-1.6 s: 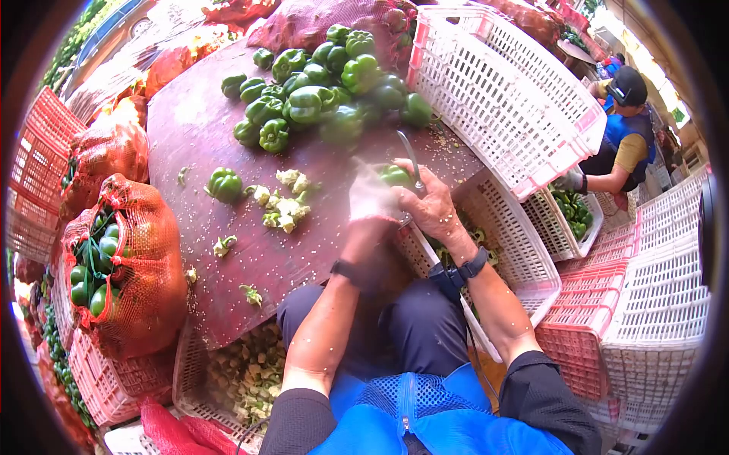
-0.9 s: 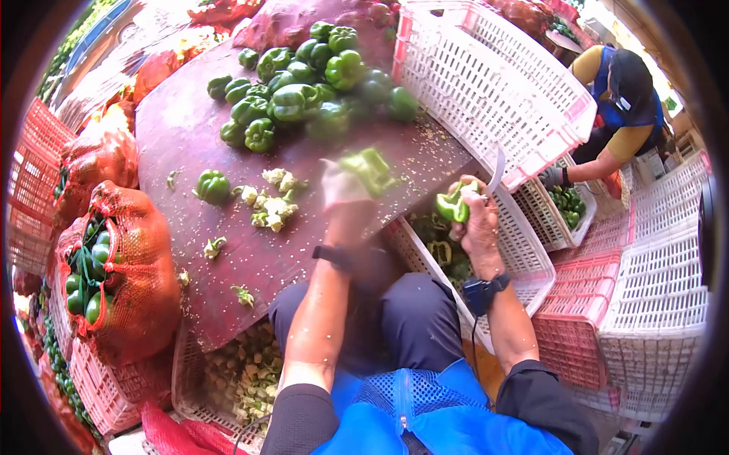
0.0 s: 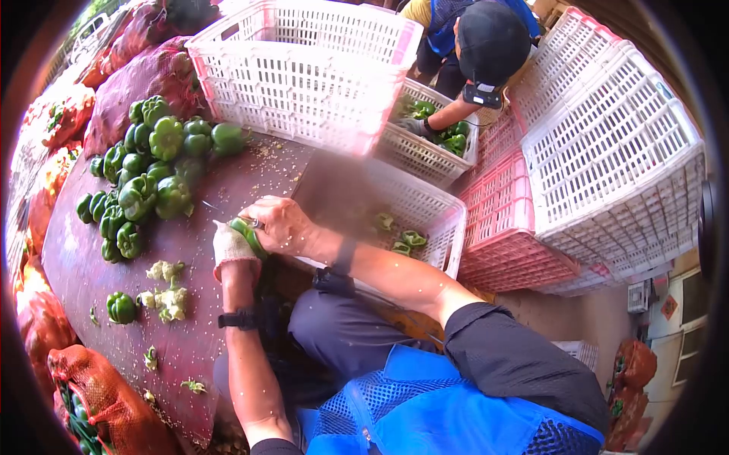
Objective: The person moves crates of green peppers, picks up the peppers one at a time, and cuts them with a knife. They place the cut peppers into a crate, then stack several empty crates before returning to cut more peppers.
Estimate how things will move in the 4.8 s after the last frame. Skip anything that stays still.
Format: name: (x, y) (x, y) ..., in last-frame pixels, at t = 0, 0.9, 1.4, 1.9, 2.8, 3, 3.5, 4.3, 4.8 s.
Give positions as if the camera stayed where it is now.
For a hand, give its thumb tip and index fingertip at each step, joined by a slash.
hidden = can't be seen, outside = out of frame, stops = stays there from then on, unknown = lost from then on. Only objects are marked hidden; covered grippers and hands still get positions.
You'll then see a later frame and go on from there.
curved knife: (230, 215) (301, 204) (267, 240) (263, 236) (255, 227) (259, 219) (250, 207) (237, 188) (246, 186)
green bell pepper: (247, 237) (290, 216) (232, 234) hidden hidden hidden hidden hidden hidden
green bell pepper: (228, 138) (228, 138) (228, 138) (230, 135) (250, 231) (246, 224) (239, 208) (238, 218) (244, 236)
left hand: (245, 226)/(249, 232) (279, 217)/(269, 204) (232, 229)/(233, 231) (138, 262)/(131, 254) (247, 237)/(248, 221) (218, 228)/(234, 207) (209, 222)/(216, 217) (227, 217)/(217, 203) (223, 219)/(229, 218)
right hand: (246, 229)/(243, 220) (292, 224)/(284, 212) (260, 244)/(257, 241) (218, 156)/(241, 131) (253, 245)/(216, 226) (252, 233)/(221, 211) (247, 238)/(261, 236) (239, 235)/(235, 191) (247, 226)/(236, 210)

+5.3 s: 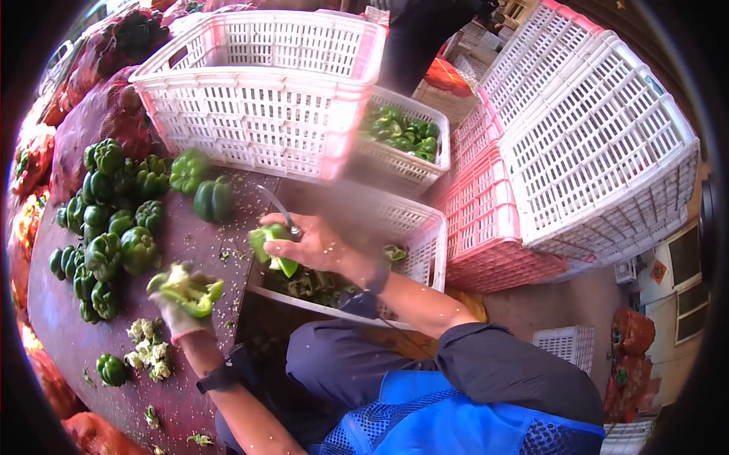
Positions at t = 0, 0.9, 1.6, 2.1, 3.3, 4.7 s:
curved knife: (280, 210) (252, 274) (273, 188) (243, 240) hidden (239, 292)
green bell pepper: (188, 291) (242, 308) (241, 286) hidden hidden hidden
dark green bell pepper: (214, 199) (214, 199) (214, 199) (214, 199) (211, 195) (195, 274)
left hand: (154, 278)/(176, 266) (231, 273)/(242, 265) (233, 266)/(221, 259) (237, 275)/(216, 271) (139, 302)/(136, 294) (227, 293)/(199, 273)
right hand: (270, 248)/(264, 226) (243, 297)/(242, 274) (257, 236)/(269, 226) (247, 292)/(244, 275) (205, 215)/(216, 177) (243, 303)/(247, 292)

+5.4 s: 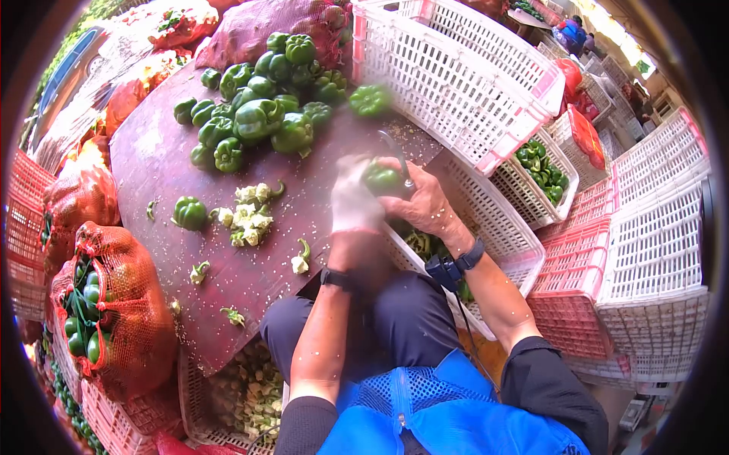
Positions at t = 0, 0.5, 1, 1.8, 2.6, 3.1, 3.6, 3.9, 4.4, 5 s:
curved knife: (400, 159) (427, 153) (476, 182) (401, 188) (452, 163) (486, 188) (456, 174) (437, 177) (455, 169) (468, 199)
dark green bell pepper: (385, 179) (378, 192) (345, 181) (380, 210) (367, 199) (310, 168) (300, 176) (300, 176) (300, 176) (296, 161)
left hand: (381, 187)/(369, 157) (384, 183)/(379, 176) (320, 161)/(345, 163) (365, 197)/(382, 190) (359, 184)/(375, 183) (308, 157)/(307, 149) (400, 190)/(388, 178) (393, 193)/(377, 185) (341, 181)/(334, 177) (320, 160)/(312, 167)
right hand: (383, 198)/(383, 164) (396, 193)/(389, 174) (446, 198)/(450, 181) (400, 208)/(401, 192) (440, 192)/(449, 177) (463, 197)/(455, 194) (420, 202)/(418, 185) (401, 210)/(401, 192) (410, 195)/(412, 181) (438, 219)/(440, 210)

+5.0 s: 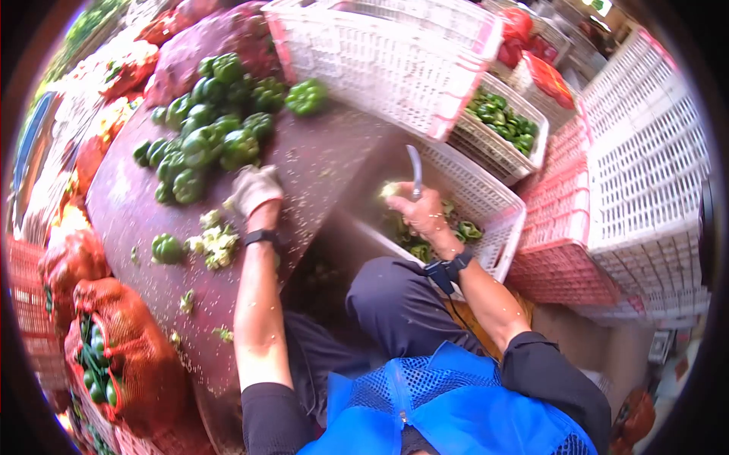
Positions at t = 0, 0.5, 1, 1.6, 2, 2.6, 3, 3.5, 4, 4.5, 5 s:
curved knife: (417, 171) (420, 149) (329, 118) (258, 157) (274, 149) (312, 133) (312, 133) hidden hidden hidden hidden
white crate with dark green mark: (647, 210) (647, 210) (647, 210) (647, 210) (647, 210) (647, 210) (647, 210) (647, 210) (648, 182) (648, 190) (648, 198)
white crate with pink bands: (624, 82) (624, 82) (624, 82) (624, 82) (624, 82) (624, 82) (624, 82) (624, 82) (630, 81) (630, 88) (635, 93)
white plastic crate: (684, 287) (684, 287) (684, 287) (684, 287) (684, 287) (684, 287) (684, 287) (684, 287) (684, 287) (660, 249) (662, 256)
left hand: (267, 169)/(262, 178) (321, 171)/(326, 161) (351, 202)/(354, 187) (318, 256)/(318, 253) (220, 221)/(235, 205) (381, 149)/(394, 150) unknown
right hand: (391, 198)/(394, 188) (392, 175)/(394, 164) (332, 144)/(336, 133) (278, 174)/(279, 164) (287, 168)/(294, 150) (601, 381)/(604, 364) (638, 417)/(638, 412) unknown

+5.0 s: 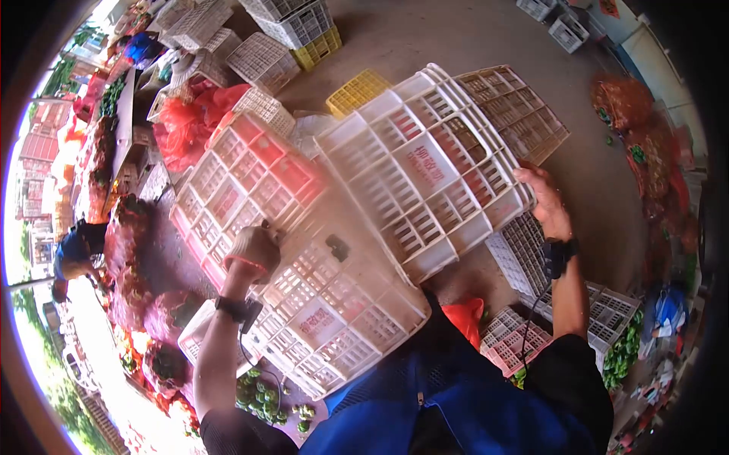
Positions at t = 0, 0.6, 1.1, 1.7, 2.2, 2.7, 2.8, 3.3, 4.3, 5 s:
white crate with dark green mark: (330, 301) (339, 314) (359, 302) (420, 236) (432, 213) (446, 202) (445, 194) (450, 180) (408, 183) (391, 176)
white crate with pink bands: (245, 193) (247, 198) (249, 188) (372, 42) (486, 90) (492, 84) (497, 79) (508, 79) (480, 80) (481, 81)
white plastic crate: (424, 171) (427, 163) (518, 227) (550, 260) (542, 258) (540, 252) (539, 250) (537, 251) (545, 238) (534, 254)
white crate with red band: (515, 114) (511, 100) (589, 168) (619, 250) (613, 266) (610, 263) (610, 263) (603, 273) (610, 250) (604, 253)
left hand: (264, 259)/(270, 239) (283, 256)/(276, 260) (293, 233)/(282, 253) (391, 130)/(389, 120) (487, 143)/(507, 136) (484, 132)/(510, 128) (488, 126)/(513, 127) (497, 114)/(514, 119) (323, 206)/(317, 197) (298, 163)/(288, 148)
right hand: (518, 172)/(510, 163) (517, 167)/(510, 156) (584, 243)/(579, 234) (586, 296)/(583, 288) (573, 305)/(574, 297) (569, 300)/(570, 294) (568, 298)/(568, 293) (564, 293)/(562, 287) (578, 279)/(574, 272) (570, 291)/(567, 285)

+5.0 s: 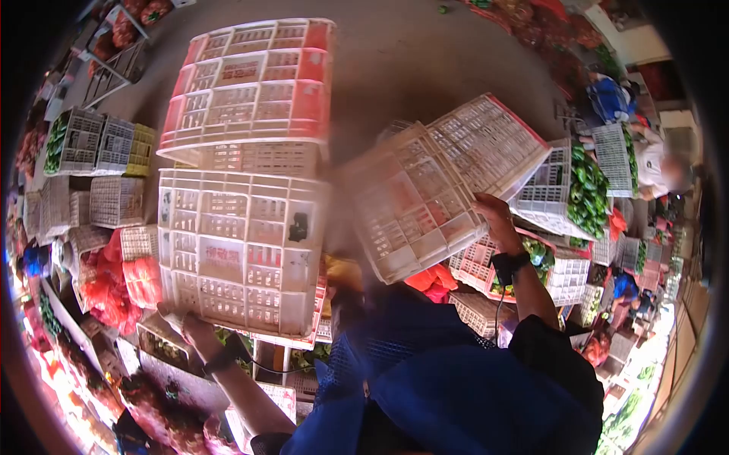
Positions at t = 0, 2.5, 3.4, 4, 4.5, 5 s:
white crate with dark green mark: (239, 253) (265, 244) stops
white crate with pink bands: (251, 91) (317, 159) stops
white plastic crate: (410, 205) (372, 209) (384, 205) (379, 183) (357, 268) (360, 270)
white crate with red band: (487, 146) (441, 197) (381, 274) (380, 245) (372, 222) (405, 226)
left hand: (180, 302)/(167, 295) (365, 261)/(366, 257) (380, 295)/(378, 291) (366, 281)/(365, 278) (355, 308)/(355, 303) (325, 330)/(322, 327)
right hand: (476, 205)/(471, 198) (487, 230)/(484, 226) (411, 288)/(412, 290) (407, 252)/(408, 251) (400, 221)/(401, 222) (410, 232)/(424, 221)

